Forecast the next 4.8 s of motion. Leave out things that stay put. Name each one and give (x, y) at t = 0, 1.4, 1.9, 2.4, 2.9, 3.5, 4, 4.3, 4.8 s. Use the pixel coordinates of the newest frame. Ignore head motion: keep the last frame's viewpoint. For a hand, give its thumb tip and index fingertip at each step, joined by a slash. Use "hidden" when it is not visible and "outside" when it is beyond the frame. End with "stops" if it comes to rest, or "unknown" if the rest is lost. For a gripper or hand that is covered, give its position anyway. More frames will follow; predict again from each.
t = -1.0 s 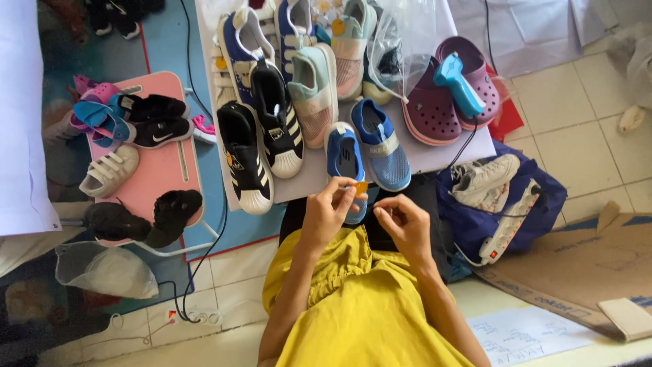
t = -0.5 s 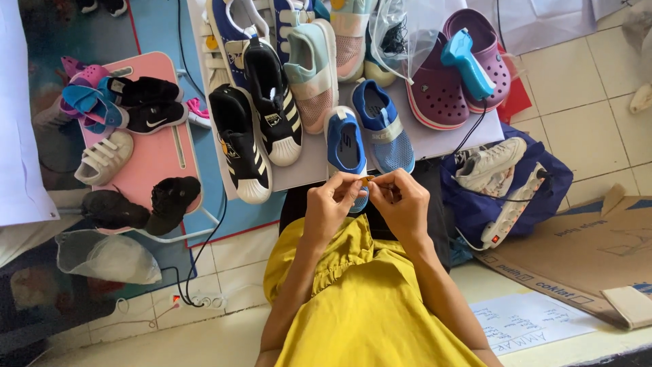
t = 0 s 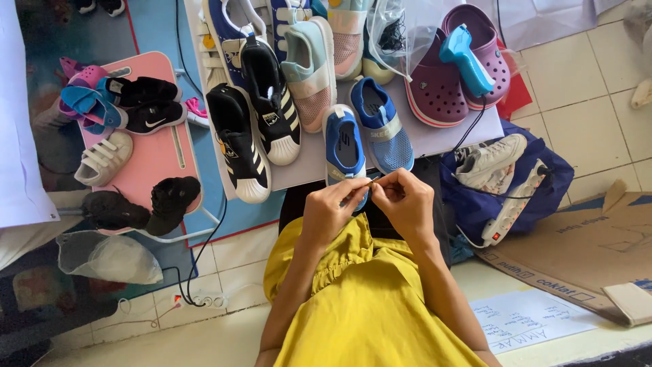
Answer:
small round yellow tag: hidden hidden hidden (365, 199) (364, 205) (363, 212) (372, 210) (379, 209) (386, 205)
left hand: (368, 188)/(371, 182) (357, 196)/(359, 191) (358, 199)/(362, 195) (357, 197)/(358, 185) (366, 207)/(368, 204) (335, 181)/(339, 179) (307, 172)/(314, 170) stops
right hand: (374, 187)/(379, 185) (365, 193)/(364, 187) (368, 195)/(369, 192) (372, 196)/(372, 195) (371, 208)/(372, 208) (373, 212)/(372, 209) (378, 209)/(377, 205) (384, 208)/(383, 202) (393, 204)/(389, 200)

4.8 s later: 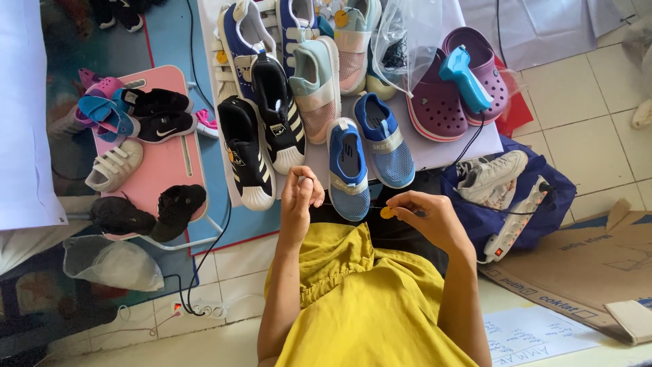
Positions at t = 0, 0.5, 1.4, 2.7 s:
thin loop string: (373, 207) (379, 205) (361, 190) (387, 205)
left hand: (307, 179)/(314, 176) (313, 179)/(319, 177) (335, 183)/(341, 182) (356, 194)/(358, 192)
right hand: (394, 210)/(390, 206) (399, 208)/(395, 197) (406, 216)/(391, 205) (405, 204)/(399, 202)

